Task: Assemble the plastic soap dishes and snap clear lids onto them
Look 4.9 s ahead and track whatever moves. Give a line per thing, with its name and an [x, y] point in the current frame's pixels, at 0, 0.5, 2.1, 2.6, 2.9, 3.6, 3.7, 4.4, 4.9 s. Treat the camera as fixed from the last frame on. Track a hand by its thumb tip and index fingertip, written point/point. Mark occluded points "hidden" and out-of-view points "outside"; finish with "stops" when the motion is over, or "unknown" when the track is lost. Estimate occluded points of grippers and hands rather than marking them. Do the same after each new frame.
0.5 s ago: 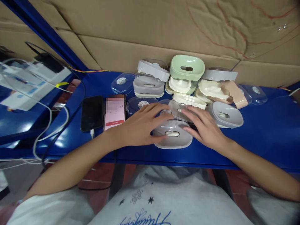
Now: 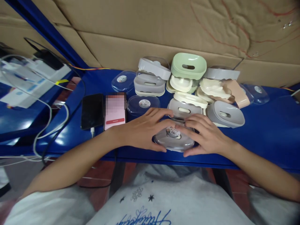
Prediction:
gray soap dish: [173, 139] [177, 141] [270, 128] stops
clear lid with sticker: [173, 134] [177, 136] [273, 125] stops
gray soap dish: [185, 111] [185, 111] [182, 118] [180, 116] [190, 110] [185, 121] [183, 126] [175, 127] [173, 126]
cream soap dish base: hidden hidden [181, 127] [178, 127] [180, 122] [183, 139] [181, 141] hidden hidden
clear lid with sticker: [143, 104] [143, 104] [143, 104] [143, 104] [143, 104] [143, 104] [143, 104] [146, 110] [164, 117]
left hand: [165, 151]/[176, 129] [170, 150]/[180, 131] [169, 129]/[170, 121] [170, 131]/[169, 132] [170, 135]/[173, 132] [174, 149]/[177, 145] [172, 145]/[178, 139] [160, 123]/[163, 118] [166, 123]/[169, 111]
right hand: [183, 158]/[175, 127] [183, 155]/[182, 130] [269, 139]/[289, 123] [181, 128]/[178, 119] [199, 118]/[193, 113] [190, 129]/[186, 128] [187, 136]/[182, 132] [183, 141]/[174, 138] [180, 137]/[175, 124]

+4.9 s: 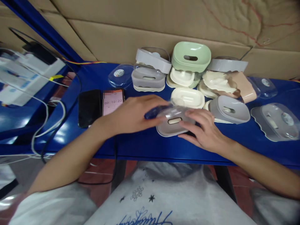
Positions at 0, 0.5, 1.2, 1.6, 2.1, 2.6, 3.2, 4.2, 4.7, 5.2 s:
gray soap dish: [174, 122] [177, 122] [179, 122] [179, 121] [178, 121] [178, 121] [175, 122] [177, 122] [233, 127] outside
clear lid with sticker: [164, 113] [176, 116] [179, 116] [179, 115] [178, 116] [178, 116] [174, 118] [177, 118] [236, 123] outside
left hand: [166, 119]/[170, 106] [170, 131]/[181, 119] [172, 133]/[184, 115] [173, 133]/[183, 110] [171, 132]/[180, 110] [172, 132]/[180, 110] [171, 136]/[175, 103] [174, 138]/[180, 107] [171, 132]/[181, 114] [170, 132]/[179, 116]
right hand: [181, 134]/[177, 121] [181, 134]/[178, 111] [183, 135]/[180, 109] [182, 133]/[181, 106] [180, 133]/[178, 108] [181, 133]/[178, 108] [182, 135]/[175, 115] [184, 134]/[179, 114] unknown

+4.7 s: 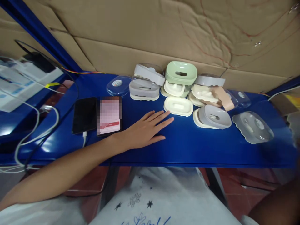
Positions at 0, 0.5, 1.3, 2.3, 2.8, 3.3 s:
gray soap dish: [215, 129] [279, 133] stops
clear lid with sticker: [216, 126] [283, 130] stops
gray soap dish: [215, 117] [215, 117] [186, 120] [180, 128] [177, 128] [177, 129]
cream soap dish base: [198, 120] [198, 120] [183, 128] hidden hidden hidden
cream soap dish base: [204, 94] [204, 94] [204, 94] [204, 94] [201, 93] [201, 108]
left hand: [165, 137]/[174, 120] [164, 137]/[172, 123] [169, 144]/[177, 132] [168, 143]/[171, 140] [166, 142]/[168, 140] [166, 144]/[166, 139]

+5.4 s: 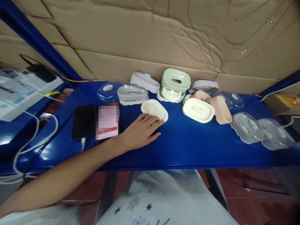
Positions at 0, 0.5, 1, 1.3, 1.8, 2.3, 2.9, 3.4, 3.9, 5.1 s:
cream soap dish base: [154, 111] [154, 110] [160, 124] [162, 126] [157, 121] [151, 113] [137, 116] stops
cream soap dish base: [198, 110] [198, 110] [198, 110] [191, 112] [184, 116] [184, 116] [174, 129] hidden hidden hidden
peach soap dish: [221, 109] [221, 109] [221, 109] [221, 109] [215, 104] [200, 102] [173, 119] [171, 124] [170, 125] [166, 127]
clear lid with sticker: [225, 100] [225, 100] [225, 100] [225, 100] [225, 100] [225, 100] [225, 100] [222, 99] [221, 99] [212, 106]
left hand: [159, 132]/[163, 124] [159, 132]/[163, 123] [157, 138]/[170, 134] [155, 134]/[162, 130] [154, 130]/[156, 127] [154, 126]/[160, 121] [160, 133]/[167, 124] [162, 139]/[165, 132] [159, 136]/[164, 131] [161, 135]/[168, 125]

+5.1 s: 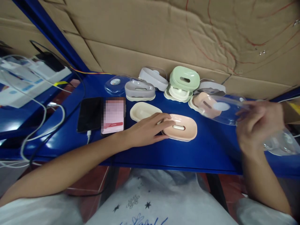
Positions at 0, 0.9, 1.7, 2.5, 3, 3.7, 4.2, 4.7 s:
peach soap dish: [180, 128] [180, 126] [179, 124] [179, 125] [181, 132] [182, 141] [254, 97] [240, 105]
clear lid with sticker: [224, 109] [181, 121] [180, 119] [180, 121] [182, 129] [183, 138] [257, 93] [243, 100]
left hand: [167, 135]/[175, 125] [167, 131]/[178, 118] [166, 129]/[175, 119] [167, 132]/[173, 122] [168, 139]/[174, 129] [169, 146]/[179, 132] [170, 140]/[179, 132] [163, 123]/[160, 123]
right hand: [245, 113]/[230, 105] [193, 134]/[186, 120] [189, 133]/[185, 117] [202, 123]/[196, 109] [225, 107]/[235, 103] [185, 154]/[176, 129] [247, 104]/[257, 89] [235, 105]/[244, 95]

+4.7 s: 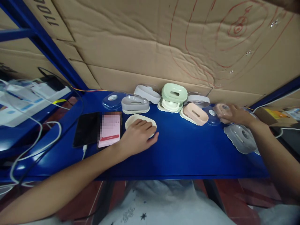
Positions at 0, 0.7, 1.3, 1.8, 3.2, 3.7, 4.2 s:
cream soap dish base: [141, 124] [158, 128] stops
peach soap dish: [195, 114] [195, 114] [195, 114] [195, 114] [195, 114] [195, 114] [190, 117]
left hand: [157, 133]/[154, 134] [161, 146]/[167, 139] [160, 146]/[167, 139] [160, 146]/[166, 139] [161, 146]/[167, 139] [160, 146]/[166, 139] [157, 141]/[160, 137]
right hand: [221, 113]/[226, 104] [204, 117]/[200, 110] [226, 116]/[232, 113] [227, 116]/[232, 112] unknown

